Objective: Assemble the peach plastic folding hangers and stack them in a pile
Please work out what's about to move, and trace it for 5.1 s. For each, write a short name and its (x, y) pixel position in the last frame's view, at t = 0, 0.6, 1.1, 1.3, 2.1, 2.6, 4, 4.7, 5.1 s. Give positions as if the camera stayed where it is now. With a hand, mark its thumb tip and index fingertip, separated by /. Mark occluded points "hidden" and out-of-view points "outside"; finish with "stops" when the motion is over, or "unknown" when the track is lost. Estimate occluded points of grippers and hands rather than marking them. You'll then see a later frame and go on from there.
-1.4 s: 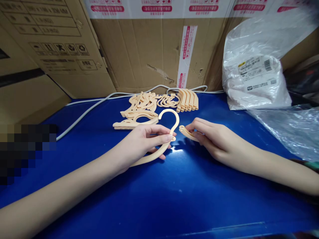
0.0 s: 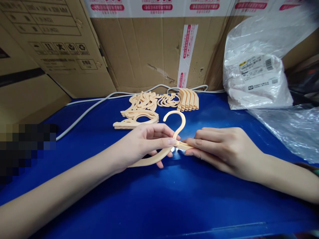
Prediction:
peach folding hanger body with hook: (167, 150) (169, 160) (167, 149) (168, 149) (167, 151) (165, 153) (167, 154) (175, 147) (173, 143)
peach plastic hanger arm: (189, 147) (190, 139) (190, 143) (191, 144) (189, 148) (185, 150) (185, 150) (194, 148) (195, 140)
left hand: (179, 143)/(178, 143) (185, 153)/(180, 154) (178, 139)/(182, 139) (180, 140)/(184, 139) (179, 142)/(182, 142) (178, 146)/(178, 147) (178, 146)/(183, 155) (174, 153)/(174, 151) (171, 146)/(166, 148)
right hand: (191, 153)/(186, 148) (195, 143)/(191, 143) (192, 148)/(186, 144) (192, 149)/(186, 144) (189, 153)/(183, 149) (187, 155)/(182, 155) (186, 153)/(187, 160) (187, 154)/(185, 152) (189, 146)/(190, 145)

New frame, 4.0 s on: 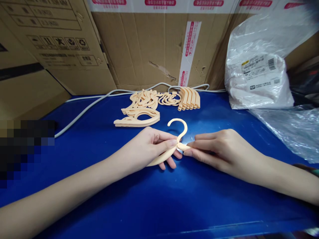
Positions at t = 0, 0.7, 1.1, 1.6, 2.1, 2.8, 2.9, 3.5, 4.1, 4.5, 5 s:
peach folding hanger body with hook: (170, 151) (178, 145) (176, 140) (176, 137) (179, 147) (183, 156) (198, 160) (196, 150) (198, 145) (199, 143) (201, 142)
peach plastic hanger arm: (188, 148) (198, 146) (199, 138) (199, 123) (192, 121) (188, 120) (185, 124) (187, 120) (189, 123) (190, 122) (191, 122)
left hand: (182, 143)/(187, 153) (177, 151)/(177, 148) (174, 144)/(169, 146) (175, 142)/(166, 144) (180, 150)/(167, 150) (181, 156)/(175, 151) (180, 156)/(177, 149) (170, 141)/(170, 141) (175, 145)/(169, 142) (174, 144)/(169, 144) (173, 143)/(171, 142)
right hand: (190, 151)/(190, 158) (191, 151)/(188, 150) (193, 144)/(193, 143) (202, 135)/(195, 134) (197, 137)/(186, 129) (197, 140)/(191, 140) (198, 137)/(195, 140) (200, 131)/(197, 134) (202, 126)/(197, 130) (202, 123)/(198, 128) (201, 123)/(197, 127)

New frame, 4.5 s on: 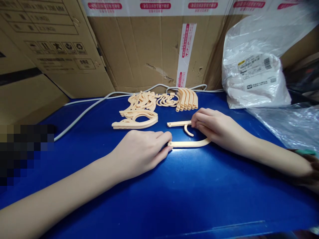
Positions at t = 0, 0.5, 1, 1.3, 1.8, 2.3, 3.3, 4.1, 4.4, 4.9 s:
peach folding hanger body with hook: (195, 144) (197, 143) (194, 141) (192, 138) (193, 138) (194, 139) (196, 138) (192, 141) (190, 143) (187, 146)
peach plastic hanger arm: (186, 123) (187, 123) (185, 121) (188, 119) (189, 119) (189, 120) (203, 114) (200, 114) stops
small curved peach hanger clip: hidden hidden hidden hidden hidden (139, 93) (171, 126) (164, 133) (162, 142) (165, 144)
left hand: (170, 145)/(165, 146) (169, 144)/(167, 143) (141, 96)/(137, 100) (144, 102)/(137, 101) (143, 98)/(134, 97) (141, 97)/(134, 100) (173, 142)/(171, 133) (167, 134)/(157, 149) (170, 141)/(161, 154) (165, 148)/(161, 156)
right hand: (198, 124)/(194, 129) (197, 124)/(193, 128) (193, 130)/(186, 131) (186, 145)/(176, 143) (187, 144)/(177, 143) (186, 143)/(178, 140) (191, 144)/(190, 142) (190, 146)/(181, 143) (189, 147)/(178, 140) (188, 149)/(176, 141)

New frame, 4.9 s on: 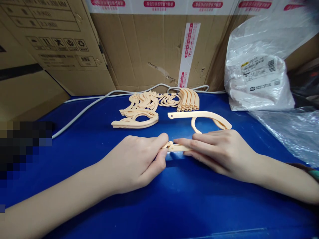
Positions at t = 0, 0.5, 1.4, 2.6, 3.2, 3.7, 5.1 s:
peach folding hanger body with hook: (188, 148) (188, 151) (189, 153) (202, 155) (199, 155) (203, 142) (204, 151)
peach plastic hanger arm: (201, 114) (199, 117) (197, 118) (212, 118) (207, 121) (213, 114) (215, 120)
small curved peach hanger clip: (165, 146) (165, 151) (166, 153) (177, 156) (169, 154) (175, 141) (175, 148)
left hand: (165, 150)/(160, 159) (172, 155)/(159, 157) (173, 158)/(158, 158) (190, 167)/(166, 161) (178, 160)/(163, 161) (184, 145)/(169, 152) (182, 152)/(169, 154)
right hand: (190, 152)/(176, 143) (189, 155)/(175, 146) (189, 158)/(175, 151) (205, 161)/(195, 154) (201, 164)/(195, 158) (209, 152)/(203, 149) (207, 160)/(197, 152)

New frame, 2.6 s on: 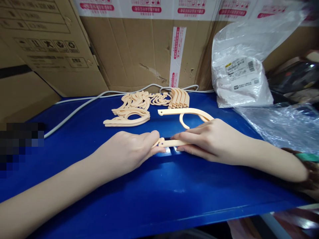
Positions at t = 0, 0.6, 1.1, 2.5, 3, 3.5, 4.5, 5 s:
peach folding hanger body with hook: (181, 143) (177, 142) (180, 131) (182, 138) (183, 142) (189, 144) (179, 130) (178, 140)
small curved peach hanger clip: (157, 143) (151, 142) (156, 131) (158, 138) (159, 141) (163, 146) (156, 130) (156, 140)
left hand: (166, 150)/(149, 149) (158, 147)/(147, 149) (163, 133)/(152, 141) (163, 141)/(153, 144) (164, 145)/(153, 149) (171, 149)/(159, 154) (162, 132)/(150, 141) (160, 145)/(149, 146)
right hand: (181, 147)/(176, 143) (177, 148)/(175, 146) (183, 137)/(181, 137) (182, 145)/(177, 141) (184, 149)/(178, 143) (191, 150)/(191, 149) (174, 136)/(183, 138) (173, 147)/(178, 144)

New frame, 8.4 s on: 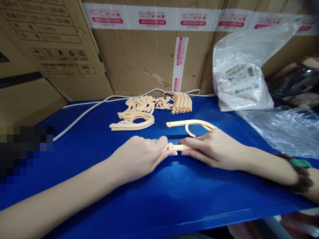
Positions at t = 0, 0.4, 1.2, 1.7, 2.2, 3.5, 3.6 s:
peach folding hanger body with hook: (186, 147) (187, 147) (187, 149) (186, 148) (186, 148) (189, 140) (190, 142)
peach plastic hanger arm: (193, 121) (192, 124) (192, 124) (193, 121) (192, 123) (184, 122) (185, 123)
small curved peach hanger clip: (166, 147) (168, 147) (167, 150) (162, 153) (162, 152) (160, 146) (160, 147)
left hand: (172, 151)/(158, 153) (176, 152)/(158, 152) (172, 152)/(158, 154) (169, 151)/(157, 156) (169, 151)/(158, 156) (165, 144)/(159, 147) (166, 147)/(161, 148)
right hand: (185, 152)/(184, 150) (185, 153)/(187, 153) (185, 155)/(190, 157) (185, 153)/(183, 152) (184, 153)/(183, 151) (190, 129)/(185, 132) (189, 130)/(186, 132)

